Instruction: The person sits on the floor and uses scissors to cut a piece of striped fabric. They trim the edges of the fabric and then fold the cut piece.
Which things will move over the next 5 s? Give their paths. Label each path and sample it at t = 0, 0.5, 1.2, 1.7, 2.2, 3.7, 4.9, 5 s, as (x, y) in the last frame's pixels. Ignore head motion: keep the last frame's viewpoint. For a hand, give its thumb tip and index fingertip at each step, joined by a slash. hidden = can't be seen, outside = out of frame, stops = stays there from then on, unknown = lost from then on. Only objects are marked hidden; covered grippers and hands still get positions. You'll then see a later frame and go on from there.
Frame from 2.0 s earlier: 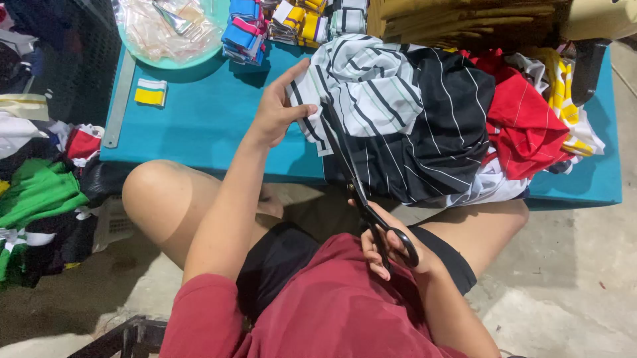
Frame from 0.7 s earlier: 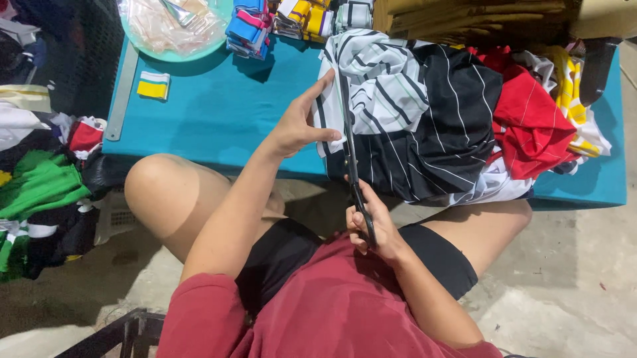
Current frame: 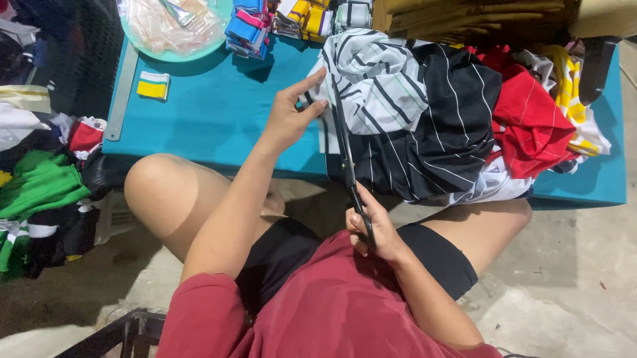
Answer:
large black scissors: (349, 169) (352, 170) (354, 167) (352, 165) (360, 186) (463, 58) (390, 156) (384, 167)
left hand: (325, 102)/(324, 69) (333, 134)/(331, 67) (338, 140)/(333, 70) (337, 141)/(332, 71) (295, 95)/(297, 74) (315, 126)/(328, 89) (305, 109)/(324, 96) (297, 113)/(319, 110)
right hand: (353, 214)/(348, 178) (352, 217)/(345, 173) (350, 211)/(348, 173) (347, 211)/(349, 175) (359, 231)/(364, 191) (438, 100)/(475, 76) (391, 220)/(383, 169) (385, 228)/(376, 177)

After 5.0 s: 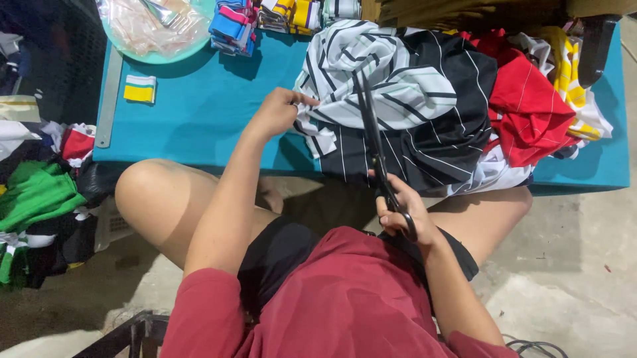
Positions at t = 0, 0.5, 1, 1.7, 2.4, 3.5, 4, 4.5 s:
large black scissors: (378, 161) (366, 169) (364, 171) (346, 168) (347, 162) (348, 160) (348, 160) (357, 165)
left hand: (289, 110)/(310, 106) (300, 103)/(316, 81) (305, 96)/(310, 62) (321, 112)/(316, 63) (331, 128)/(325, 72) (333, 130)/(326, 72) (332, 132)/(325, 73) (293, 86)/(300, 67)
right hand: (382, 223)/(371, 171) (384, 215)/(361, 182) (378, 217)/(360, 183) (359, 211)/(344, 177) (349, 209)/(346, 169) (343, 205)/(350, 170) (341, 204)/(351, 170) (360, 214)/(365, 173)

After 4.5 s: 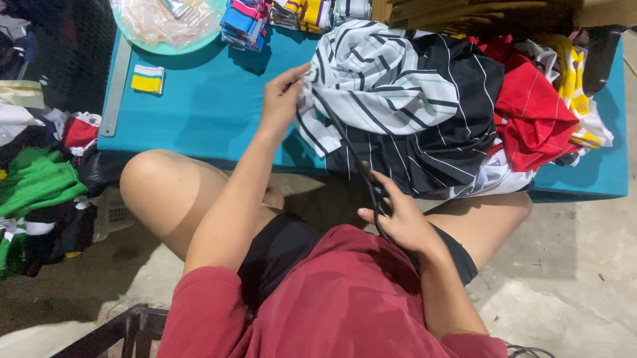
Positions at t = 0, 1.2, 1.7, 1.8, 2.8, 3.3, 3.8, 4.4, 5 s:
large black scissors: (362, 165) (433, 48) (461, 75) (416, 106) (350, 165) (347, 153) (349, 146) (350, 148) (387, 167)
left hand: (300, 85)/(309, 66) (309, 110)/(326, 102) (309, 94)/(324, 83) (308, 93)/(323, 75) (318, 96)/(314, 51) (331, 105)/(324, 56) (338, 113)/(329, 58) (340, 118)/(329, 61) (301, 90)/(317, 76)
right hand: (364, 214)/(370, 173) (422, 99)/(447, 62) (451, 128)/(442, 99) (426, 158)/(402, 126) (363, 201)/(344, 172) (352, 191)/(341, 161) (342, 188)/(343, 157) (340, 187)/(343, 159) (385, 220)/(406, 181)

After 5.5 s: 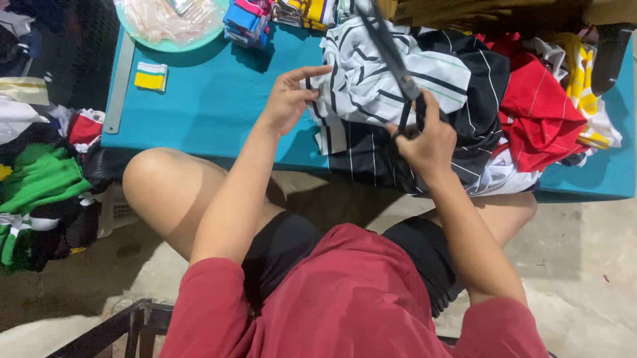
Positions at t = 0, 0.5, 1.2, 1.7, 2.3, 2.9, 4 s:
large black scissors: (404, 78) (424, 63) (465, 73) (367, 160) (360, 165) (355, 149) (350, 149)
white fabric with black stripes: (383, 75) (378, 73) (395, 74) stops
left hand: (314, 99)/(327, 68) (317, 92)/(329, 71) (329, 96)/(344, 78) (328, 96)/(332, 56) (331, 105)/(335, 57) (337, 103)/(336, 59) (327, 100)/(325, 63)
right hand: (391, 128)/(426, 89) (414, 114)/(444, 74) (453, 123)/(449, 90) (384, 202)/(365, 174) (381, 207)/(354, 178) (359, 189)/(350, 156) (358, 192)/(346, 160)

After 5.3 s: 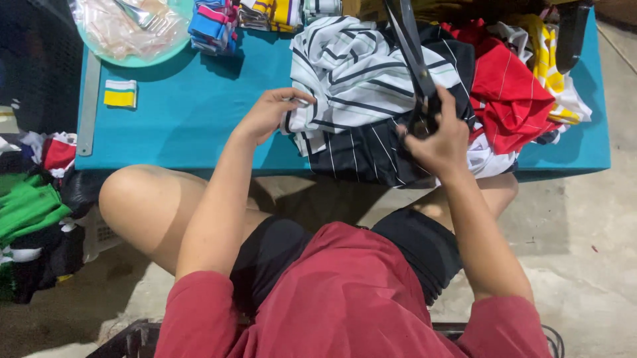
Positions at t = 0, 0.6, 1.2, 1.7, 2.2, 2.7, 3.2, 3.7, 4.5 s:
large black scissors: (422, 75) (472, 39) (401, 109) (365, 100) (365, 125) (354, 163) (350, 172) (340, 180) (334, 156)
white fabric with black stripes: (360, 77) (365, 71) (382, 71) (383, 74) (382, 74) (379, 72) (377, 68) (376, 68) (383, 71)
left hand: (295, 109)/(312, 102) (299, 115)/(312, 108) (292, 107)/(309, 92) (299, 113)/(316, 100) (292, 102)/(309, 90) (298, 103)/(310, 83) (293, 91)/(293, 61) (301, 100)/(297, 62) (318, 123)/(306, 65)
right hand: (403, 130)/(439, 84) (445, 78)/(487, 33) (387, 140)/(405, 108) (364, 138)/(368, 112) (381, 166)/(360, 143) (366, 208)/(354, 172) (366, 222)/(352, 182) (371, 220)/(344, 191) (349, 205)/(335, 170)

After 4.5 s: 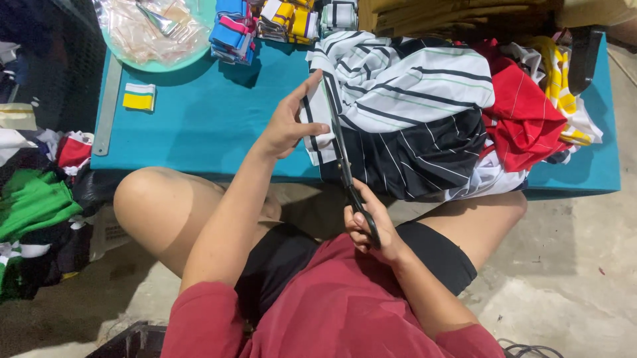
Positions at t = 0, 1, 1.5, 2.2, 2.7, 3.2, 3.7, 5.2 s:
large black scissors: (344, 165) (345, 162) (345, 163) (347, 161) (348, 162) (382, 174) (440, 107) (394, 132)
left hand: (329, 131)/(320, 74) (328, 139)/(324, 75) (332, 140)/(325, 75) (331, 144)/(326, 77) (332, 145)/(328, 77) (287, 89)/(294, 73) (297, 106)/(307, 84) (310, 130)/(330, 97)
right hand: (358, 214)/(344, 178) (343, 212)/(346, 175) (339, 210)/(346, 175) (341, 209)/(345, 174) (340, 207)/(346, 175) (384, 222)/(387, 184) (420, 165)/(449, 123) (402, 174)/(385, 140)

